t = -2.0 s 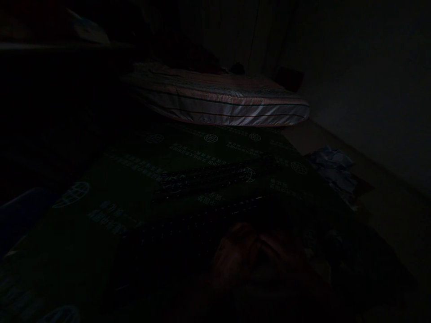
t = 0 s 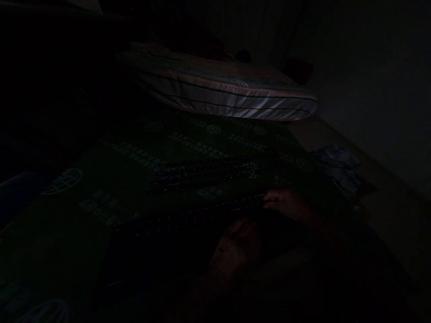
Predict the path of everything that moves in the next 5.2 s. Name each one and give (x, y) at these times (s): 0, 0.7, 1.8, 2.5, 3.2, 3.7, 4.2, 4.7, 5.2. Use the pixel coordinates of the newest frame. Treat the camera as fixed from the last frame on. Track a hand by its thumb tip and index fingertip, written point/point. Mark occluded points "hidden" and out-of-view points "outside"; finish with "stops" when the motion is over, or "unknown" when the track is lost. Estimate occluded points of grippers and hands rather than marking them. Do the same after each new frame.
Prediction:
left hand: (258, 241)/(262, 236) (256, 241)/(261, 237) (256, 241)/(261, 237) (257, 241)/(261, 235) (256, 240)/(261, 234) (259, 236)/(263, 230) (261, 236)/(262, 227) (265, 246)/(262, 227) (265, 256)/(265, 231)
right hand: (266, 205)/(263, 205) (266, 208)/(264, 206) (271, 209)/(264, 202) stops

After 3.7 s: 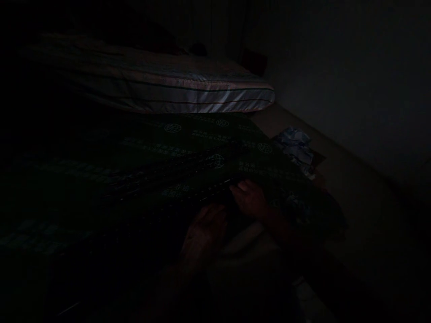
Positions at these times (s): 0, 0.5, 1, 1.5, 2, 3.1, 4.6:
left hand: (224, 221)/(229, 215) (226, 220)/(228, 212) (232, 227)/(227, 212) (234, 237)/(232, 215) (232, 234)/(232, 214) (236, 245)/(231, 215) (226, 231)/(227, 216)

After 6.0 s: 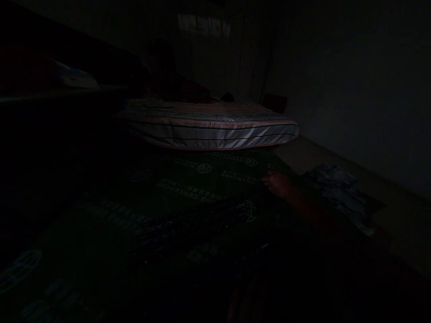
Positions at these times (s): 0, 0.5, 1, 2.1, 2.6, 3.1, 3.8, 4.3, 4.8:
small black keycap: (263, 181) (259, 179) (250, 177) (276, 283) (276, 283) (276, 283) outside outside outside
right hand: (267, 184)/(263, 184) (263, 184)/(258, 183) (252, 182)/(250, 180) (275, 291)/(271, 274) (274, 291)/(272, 274) (273, 291)/(271, 276) outside outside/(261, 318) outside

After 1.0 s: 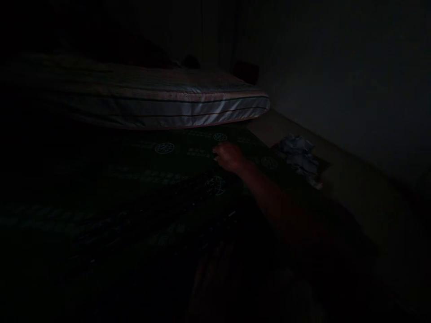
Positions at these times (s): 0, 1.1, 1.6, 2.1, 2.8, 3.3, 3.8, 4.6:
small black keycap: (214, 154) (238, 248) (239, 248) (239, 248) (236, 301) (230, 288) (224, 298) (245, 299)
right hand: (217, 160)/(215, 158) (238, 255)/(235, 242) (237, 255)/(236, 241) (237, 255)/(235, 243) (233, 312)/(228, 290) (228, 299)/(222, 283) (231, 313)/(223, 305) (255, 303)/(244, 299)

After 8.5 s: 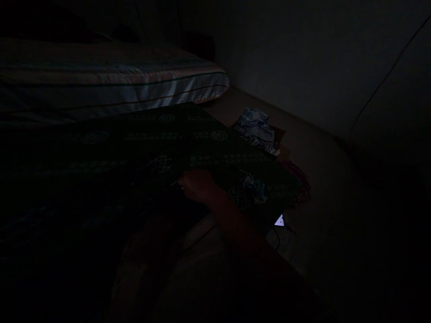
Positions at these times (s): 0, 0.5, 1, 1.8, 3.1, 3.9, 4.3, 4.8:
left hand: (179, 238)/(174, 221) (179, 239)/(175, 222) (179, 240)/(176, 224) (179, 240)/(175, 222) (179, 242)/(174, 225) (173, 246)/(173, 228) stops
right hand: (185, 187)/(183, 189) (186, 188)/(183, 190) (186, 187)/(184, 190) (187, 188)/(185, 192) (188, 191)/(184, 196) (188, 192)/(184, 197) stops

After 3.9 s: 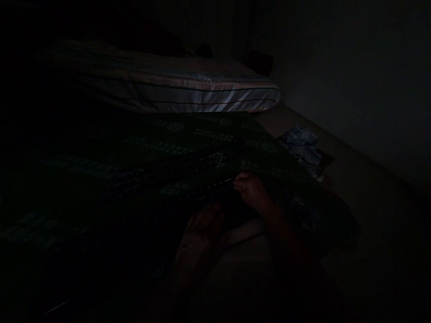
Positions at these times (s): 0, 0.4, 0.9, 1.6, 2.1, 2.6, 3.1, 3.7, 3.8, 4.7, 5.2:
right hand: (237, 187)/(232, 191) (237, 188)/(231, 186) (237, 190)/(230, 186) (240, 189)/(234, 184) (239, 189)/(233, 184) (247, 188)/(239, 179) (245, 189)/(237, 183) (238, 191)/(233, 187) (238, 191)/(232, 187) (248, 184)/(243, 177) (251, 182)/(246, 179)

